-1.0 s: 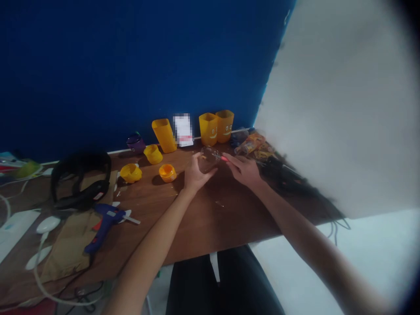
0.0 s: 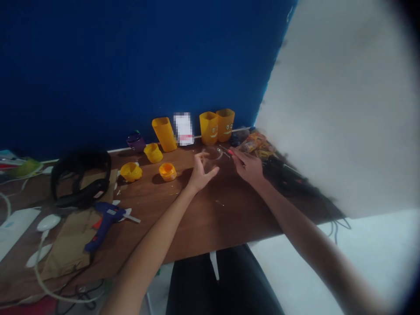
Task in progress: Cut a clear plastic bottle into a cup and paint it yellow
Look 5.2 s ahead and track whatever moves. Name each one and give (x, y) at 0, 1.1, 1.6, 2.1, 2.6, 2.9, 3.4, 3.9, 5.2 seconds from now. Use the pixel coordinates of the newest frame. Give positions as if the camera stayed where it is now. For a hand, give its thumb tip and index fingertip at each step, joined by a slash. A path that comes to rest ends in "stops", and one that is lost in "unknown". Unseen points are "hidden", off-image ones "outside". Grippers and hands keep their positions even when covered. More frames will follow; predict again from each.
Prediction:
clear plastic bottle cup: (211, 158) (201, 159) (214, 162) (202, 160) (201, 159) (203, 157) (208, 159) (201, 159) (206, 159)
red-handled craft knife: (232, 153) (224, 159) (236, 150) (233, 152) (231, 153) (227, 158) (232, 156) (234, 152) (227, 159)
left hand: (216, 168)/(206, 156) (202, 165)/(198, 153) (218, 174)/(207, 157) (209, 161)/(200, 153) (211, 163)/(199, 152) (209, 166)/(199, 152) (213, 171)/(205, 156) (208, 159)/(198, 151) (206, 168)/(201, 157)
right hand: (234, 157)/(230, 148) (226, 163)/(222, 154) (236, 154)/(235, 146) (234, 156)/(231, 148) (232, 157)/(229, 149) (230, 162)/(224, 153) (233, 158)/(230, 149) (234, 156)/(230, 148) (230, 161)/(226, 153)

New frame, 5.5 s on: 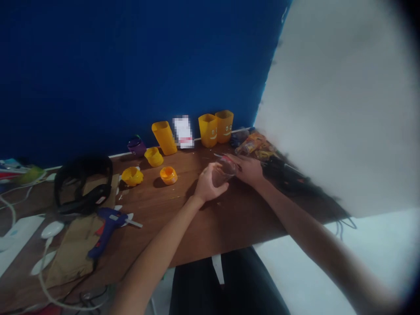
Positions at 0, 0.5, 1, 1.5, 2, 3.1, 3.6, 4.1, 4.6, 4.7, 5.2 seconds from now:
clear plastic bottle cup: (223, 171) (200, 163) stops
red-handled craft knife: (229, 161) (240, 151) (237, 148) (226, 163) (223, 166) (218, 176) (218, 175) (218, 174) (218, 175) (218, 175) (221, 171)
left hand: (226, 183)/(220, 167) (206, 160)/(195, 156) (194, 156)/(202, 156) (191, 156)/(204, 157) (194, 155)/(205, 156) stops
right hand: (232, 163)/(228, 155) (240, 154)/(240, 148) (238, 156)/(236, 146) (229, 165)/(223, 161) (226, 168)/(222, 164) (220, 176)/(223, 179) (219, 176)/(223, 180) (220, 175)/(224, 179) (220, 176)/(224, 179) (220, 175)/(224, 178) (224, 171)/(226, 171)

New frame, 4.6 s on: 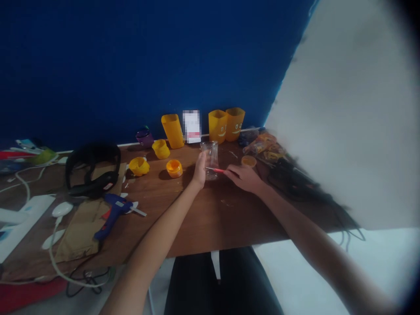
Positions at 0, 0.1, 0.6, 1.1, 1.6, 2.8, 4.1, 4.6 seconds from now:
red-handled craft knife: (223, 171) (223, 172) (227, 168) (227, 168) (235, 158) (236, 158) (256, 158) (251, 158)
left hand: (203, 152)/(212, 151) (203, 151)/(211, 151) (202, 150)/(211, 152) (202, 150)/(210, 151) (212, 156)/(208, 151) (217, 164)/(206, 153) (212, 160)/(201, 149) (210, 160)/(199, 148)
right hand: (225, 173)/(229, 176) (226, 172)/(229, 175) (230, 169)/(232, 169) (230, 168)/(233, 169) (237, 161)/(237, 163) (237, 159)/(233, 155) (281, 163)/(279, 161) (276, 174)/(273, 167)

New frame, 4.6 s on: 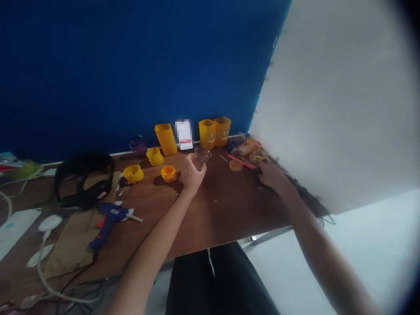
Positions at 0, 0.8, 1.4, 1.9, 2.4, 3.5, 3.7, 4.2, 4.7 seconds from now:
clear plastic bottle cup: (199, 158) (200, 159) (203, 160) (207, 162) (207, 162) (208, 162) (206, 161) (200, 161) (201, 161)
black-handled scissors: hidden (235, 152) (219, 163) (222, 167) (222, 165) (221, 167) (222, 165) (220, 167) (220, 169)
left hand: (202, 164)/(192, 154) (199, 165)/(194, 154) (200, 164)/(196, 155) (201, 164)/(200, 156) (203, 163)/(201, 157) (211, 169)/(205, 155) (206, 167)/(202, 154) (203, 163)/(195, 157) (205, 163)/(196, 156)
right hand: (261, 173)/(258, 168) (237, 161)/(237, 149) (214, 170)/(216, 165) (214, 173)/(218, 173) (218, 170)/(219, 171) (218, 172)/(221, 174) (220, 170)/(222, 171) (218, 174)/(219, 173) (218, 174)/(219, 175)

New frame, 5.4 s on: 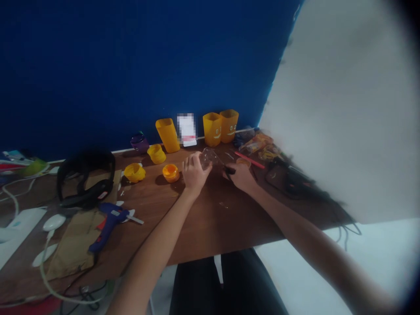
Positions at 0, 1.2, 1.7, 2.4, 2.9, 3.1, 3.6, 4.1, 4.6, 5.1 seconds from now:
clear plastic bottle cup: (205, 159) (207, 160) (206, 160) (217, 170) (212, 160) (213, 161) (213, 160) (203, 157) (202, 162) (205, 162)
black-handled scissors: (225, 167) (225, 167) (225, 166) (228, 165) (228, 163) (228, 164) (229, 165) (229, 162) stops
left hand: (209, 163)/(200, 154) (208, 167)/(202, 155) (209, 168)/(204, 155) (215, 178)/(215, 166) (212, 169)/(207, 156) (213, 170)/(209, 157) (214, 170)/(208, 155) (215, 162)/(203, 157) (204, 156)/(202, 158) (212, 161)/(204, 158)
right hand: (225, 172)/(225, 175) (224, 173)/(225, 172) (225, 171)/(226, 173) (227, 171)/(226, 170) (225, 171)/(225, 165) (225, 172)/(225, 167) (228, 170)/(229, 172) (227, 169)/(227, 168) stops

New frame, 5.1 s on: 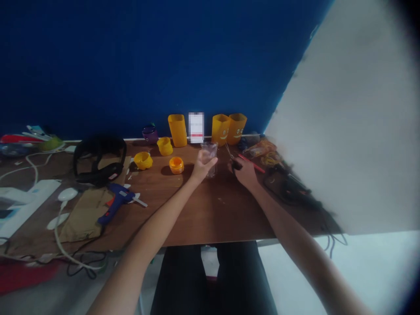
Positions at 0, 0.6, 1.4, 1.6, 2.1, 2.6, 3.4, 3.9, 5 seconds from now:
left hand: (216, 158)/(209, 155) (217, 159)/(210, 155) (220, 169)/(210, 150) (215, 164)/(206, 148) (208, 163)/(209, 150) stops
right hand: (230, 165)/(230, 165) (228, 166)/(228, 164) (222, 170)/(219, 157) (222, 170)/(219, 160) (224, 169)/(223, 164) (227, 169)/(226, 167) (227, 169)/(225, 166) (228, 170)/(227, 172) (227, 170)/(227, 172)

